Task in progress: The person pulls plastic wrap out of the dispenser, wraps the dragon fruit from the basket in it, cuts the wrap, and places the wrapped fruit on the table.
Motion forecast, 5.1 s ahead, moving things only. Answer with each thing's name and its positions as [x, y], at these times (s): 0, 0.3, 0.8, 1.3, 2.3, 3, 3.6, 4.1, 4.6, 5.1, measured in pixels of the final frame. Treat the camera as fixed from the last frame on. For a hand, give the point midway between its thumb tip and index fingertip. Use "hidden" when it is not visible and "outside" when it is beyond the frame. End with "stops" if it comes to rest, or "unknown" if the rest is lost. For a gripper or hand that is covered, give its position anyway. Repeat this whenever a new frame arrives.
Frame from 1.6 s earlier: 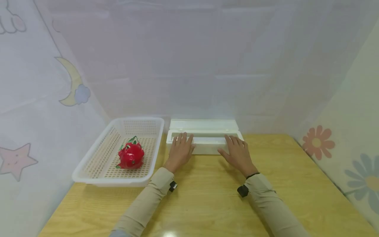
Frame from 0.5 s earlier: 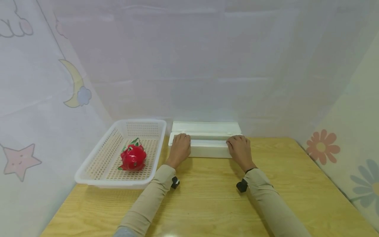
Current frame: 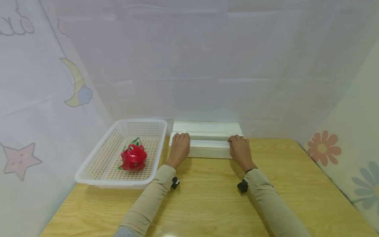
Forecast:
clear plastic wrap sheet: [209, 142] [209, 142] [209, 141] [210, 140] [212, 138] [212, 137] stops
left hand: [193, 140] [192, 140] [191, 138] [191, 137] [191, 134] [191, 132] stops
right hand: [234, 142] [234, 141] [234, 140] [235, 139] [238, 136] [240, 134] [242, 133] [243, 132] [245, 131] [246, 131]

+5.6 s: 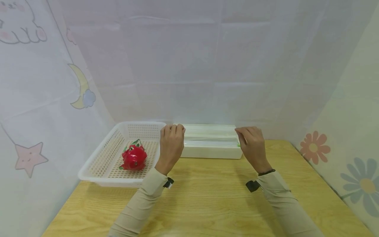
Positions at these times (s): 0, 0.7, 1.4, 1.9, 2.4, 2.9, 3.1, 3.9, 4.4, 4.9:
clear plastic wrap sheet: [209, 135] [211, 135] [211, 136] [212, 137] [212, 144] [211, 159] [211, 166] [207, 171] stops
left hand: [187, 130] [187, 130] [186, 130] [185, 133] [186, 147] [187, 170] [188, 179] [187, 195] stops
right hand: [242, 131] [244, 132] [246, 132] [247, 134] [249, 148] [243, 176] [241, 184] [237, 202] [235, 201] [234, 198]

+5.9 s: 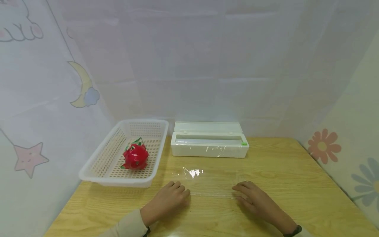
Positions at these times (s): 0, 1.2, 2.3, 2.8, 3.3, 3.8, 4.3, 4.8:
left hand: [190, 200] [193, 183] [190, 170] [185, 163] [181, 159] [174, 156] [165, 151] [157, 148]
right hand: [240, 195] [243, 183] [242, 171] [241, 167] [244, 162] [246, 158] [249, 157] [250, 156]

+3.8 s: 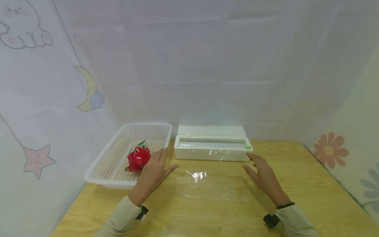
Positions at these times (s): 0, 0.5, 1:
left hand: [177, 158] [168, 153] [161, 151]

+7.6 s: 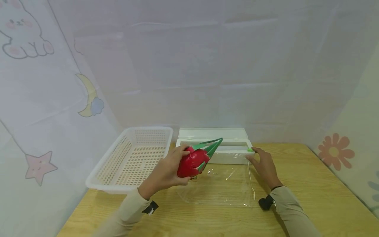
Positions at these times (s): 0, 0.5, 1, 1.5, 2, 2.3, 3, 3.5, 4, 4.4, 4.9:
red dragon fruit with green leaves: [195, 161] [208, 169] [210, 170] [211, 171] [214, 171] [215, 172] [217, 173] [218, 173] [219, 175] [220, 178] [218, 171]
left hand: [194, 165] [207, 173] [209, 173] [211, 177] [215, 178] [216, 178] [220, 180] [222, 180] [223, 181] [225, 182] [218, 169]

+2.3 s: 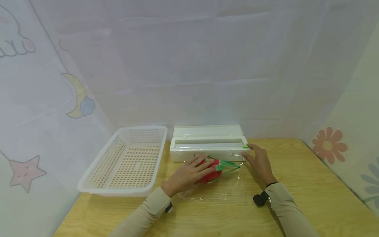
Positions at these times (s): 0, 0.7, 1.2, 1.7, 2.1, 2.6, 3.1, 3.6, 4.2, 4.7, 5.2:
red dragon fruit with green leaves: [211, 170] [214, 171] [215, 171] [216, 174] [217, 176] [214, 169] [211, 167] stops
left hand: [213, 177] [216, 178] [218, 178] [220, 179] [221, 180] [214, 168] [212, 170] [216, 176] [215, 178] [206, 178] [197, 184]
right hand: [250, 150] [249, 150] [249, 150] [249, 149] [249, 149] [249, 149] [249, 149] [250, 148] [251, 152] [247, 167] [244, 188]

